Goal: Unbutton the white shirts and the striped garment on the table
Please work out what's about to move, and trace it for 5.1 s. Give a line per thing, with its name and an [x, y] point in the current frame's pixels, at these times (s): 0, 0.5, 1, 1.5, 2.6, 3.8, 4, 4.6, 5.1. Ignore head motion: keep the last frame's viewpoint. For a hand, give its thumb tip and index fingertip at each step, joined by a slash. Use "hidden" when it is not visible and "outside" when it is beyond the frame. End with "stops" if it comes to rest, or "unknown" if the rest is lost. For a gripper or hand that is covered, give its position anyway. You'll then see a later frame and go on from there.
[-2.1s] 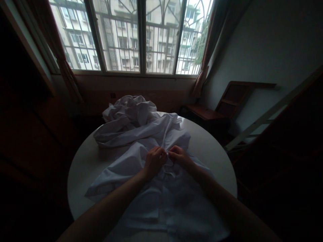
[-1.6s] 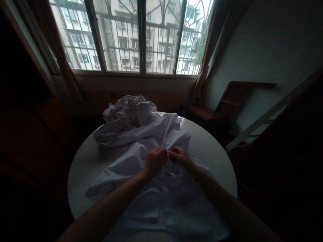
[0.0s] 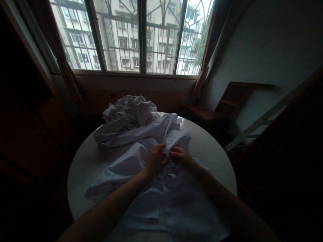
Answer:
white button-up shirt: [160, 180] [162, 175] [158, 175] [152, 177] [150, 177] [152, 179] stops
left hand: [163, 157]/[166, 148] [149, 133]/[145, 126] [138, 113]/[139, 113] [124, 115]/[124, 118] [113, 133]/[119, 127] [149, 151]/[150, 152] [153, 145]/[153, 146] [155, 148]/[155, 149] [156, 148]/[156, 150]
right hand: [169, 153]/[171, 154] [193, 138]/[197, 134] [184, 139]/[185, 140] [182, 145]/[178, 142] [191, 134]/[192, 133] [163, 146]/[163, 139] [163, 142]/[163, 141] [159, 145]/[164, 142] [167, 143]/[170, 142]

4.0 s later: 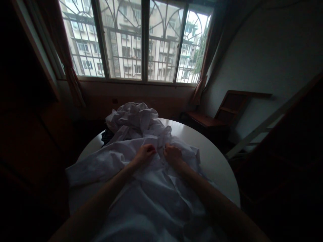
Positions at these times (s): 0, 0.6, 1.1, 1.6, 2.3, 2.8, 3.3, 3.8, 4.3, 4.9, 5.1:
left hand: [155, 152]/[155, 153] [158, 154]/[157, 156] [159, 155]/[158, 157] [159, 156]/[159, 157] [156, 153]/[156, 154] [158, 156]/[159, 156] [159, 159]/[159, 158] stops
right hand: [166, 149]/[165, 148] [162, 152]/[166, 149] [169, 150]/[172, 149] [172, 146]/[172, 150] [160, 169]/[168, 169] [172, 189]/[173, 194] [166, 158]/[169, 161] [166, 157]/[167, 158] [162, 158]/[161, 158] stops

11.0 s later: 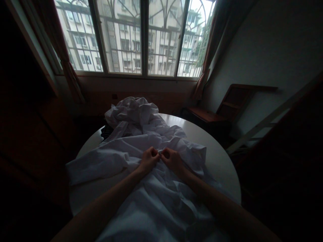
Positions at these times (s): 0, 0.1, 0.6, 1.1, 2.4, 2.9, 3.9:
left hand: [160, 154]/[157, 156] [160, 155]/[157, 156] [161, 154]/[158, 156] [160, 154]/[157, 156] [158, 153]/[157, 152] [156, 151]/[155, 149] [154, 153]/[158, 144]
right hand: [162, 155]/[162, 156] [162, 155]/[162, 156] [163, 154]/[162, 153] [162, 154]/[162, 153] [161, 155]/[161, 155] [161, 156]/[161, 157] [164, 150]/[161, 147]

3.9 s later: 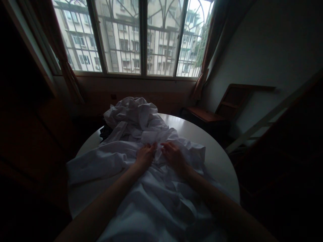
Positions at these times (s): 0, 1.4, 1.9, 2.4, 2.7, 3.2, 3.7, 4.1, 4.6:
left hand: [153, 153]/[157, 143] [156, 148]/[158, 147] [158, 151]/[158, 147] [158, 150]/[159, 151] [159, 151]/[158, 152] stops
right hand: [163, 150]/[160, 146] [169, 147]/[170, 141] [165, 153]/[162, 148] [164, 152]/[164, 148] stops

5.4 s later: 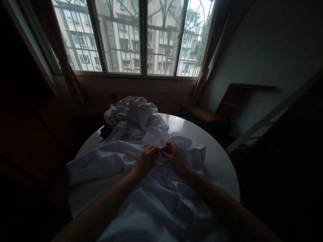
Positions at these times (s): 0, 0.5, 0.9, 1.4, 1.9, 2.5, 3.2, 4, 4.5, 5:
left hand: [158, 154]/[161, 153] [158, 153]/[159, 153] [159, 153]/[158, 153] [159, 152]/[159, 152] [158, 152]/[159, 151] [157, 151]/[159, 151] [157, 150]/[156, 153] [156, 149]/[156, 152] [158, 148]/[155, 146] [149, 147]/[154, 140]
right hand: [161, 152]/[164, 147] [161, 152]/[164, 148] [161, 152]/[163, 149] [162, 152]/[162, 150] [161, 151]/[160, 150] [161, 151]/[160, 150] [160, 151]/[160, 151] [160, 152]/[158, 151] [159, 154]/[158, 155] [158, 156]/[157, 157]

